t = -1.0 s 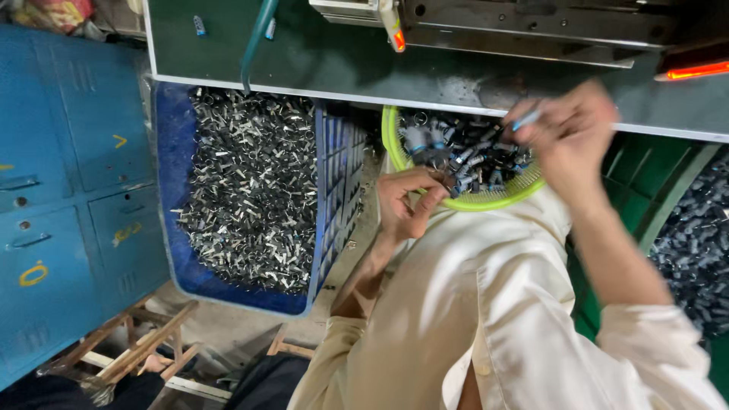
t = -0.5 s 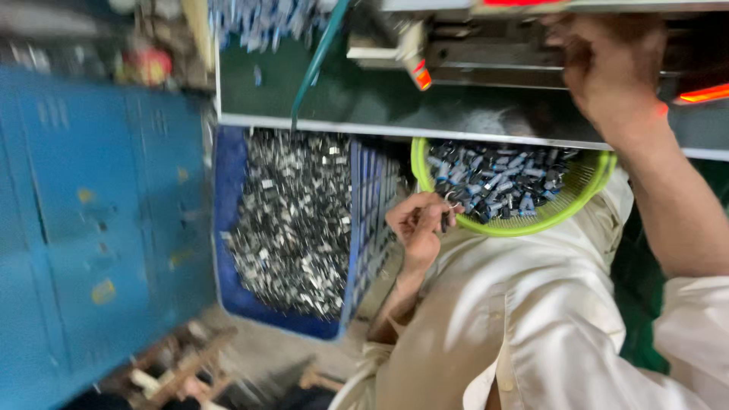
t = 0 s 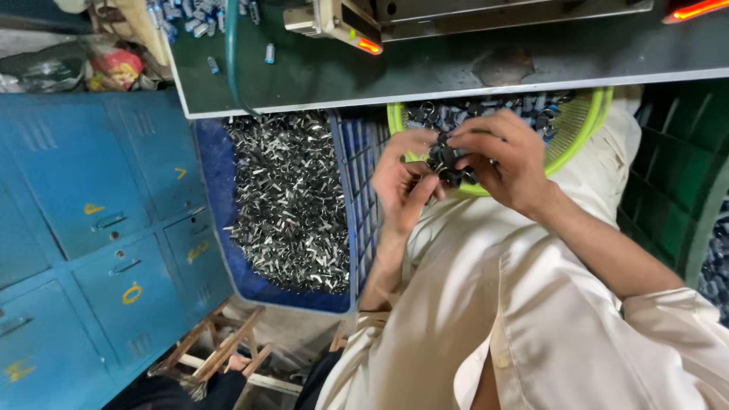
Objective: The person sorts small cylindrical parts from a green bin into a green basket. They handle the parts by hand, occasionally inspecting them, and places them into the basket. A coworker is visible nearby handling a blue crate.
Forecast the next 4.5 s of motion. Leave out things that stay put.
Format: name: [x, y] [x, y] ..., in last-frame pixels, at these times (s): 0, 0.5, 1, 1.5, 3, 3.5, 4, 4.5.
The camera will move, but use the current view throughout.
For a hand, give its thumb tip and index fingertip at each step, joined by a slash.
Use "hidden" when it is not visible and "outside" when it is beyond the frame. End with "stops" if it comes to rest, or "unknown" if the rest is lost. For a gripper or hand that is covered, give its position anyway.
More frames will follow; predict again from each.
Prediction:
bunch of black metal clips: [440, 163] [450, 164] [432, 158] [410, 185] [435, 182] [441, 158] [467, 166] [459, 162]
small grey and blue cylindrical part: [451, 148] [466, 144] outside hidden hidden hidden hidden hidden
small grey and blue cylindrical part: hidden hidden hidden hidden hidden [470, 143] [489, 138] hidden
left hand: [433, 173]/[427, 155] [450, 162]/[447, 151] [449, 151]/[450, 149] [437, 165]/[417, 190] [462, 178]/[459, 188] [467, 171]/[453, 151] [472, 162]/[471, 154] [450, 165]/[457, 173]
right hand: [462, 158]/[452, 145] [477, 145]/[488, 132] [563, 19]/[578, 4] [587, 25]/outside unknown

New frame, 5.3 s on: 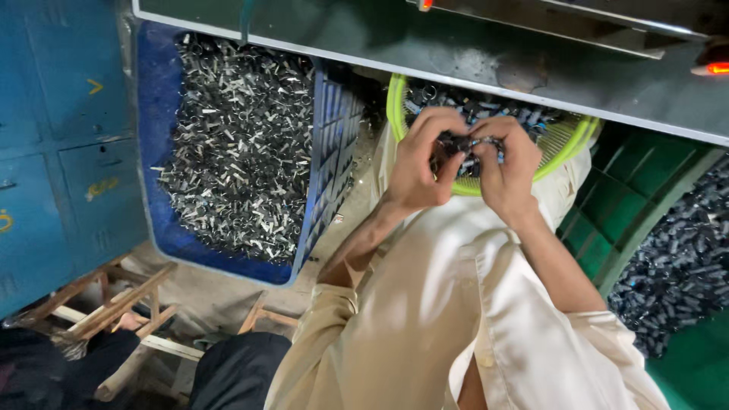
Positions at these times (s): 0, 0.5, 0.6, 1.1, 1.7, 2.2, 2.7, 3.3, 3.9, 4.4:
bunch of black metal clips: [445, 147] [437, 150] [428, 148] [416, 150] [438, 146] [431, 152] [417, 130] [478, 182] [435, 163] [410, 151]
small grey and blue cylindrical part: [481, 141] [477, 142] [514, 117] hidden hidden hidden hidden hidden hidden hidden
small grey and blue cylindrical part: hidden hidden hidden hidden [470, 142] [450, 152] [518, 85] hidden hidden hidden
small grey and blue cylindrical part: hidden hidden hidden hidden hidden hidden hidden [502, 183] [480, 180] [565, 71]
left hand: [459, 156]/[453, 132] [456, 152]/[444, 140] [451, 151]/[441, 137] [452, 164]/[430, 154] [460, 151]/[458, 137] [446, 133]/[444, 131] [427, 131]/[434, 124] [500, 191]/[500, 175] [478, 182]/[491, 174] [433, 155]/[426, 140]
right hand: [479, 142]/[483, 134] [478, 140]/[505, 130] [510, 113]/[545, 109] [619, 2]/outside [480, 147]/[483, 137] [440, 135]/[456, 126] [511, 92]/[518, 80] [497, 185]/[509, 168] [475, 177]/[490, 177] [556, 75]/[590, 58]

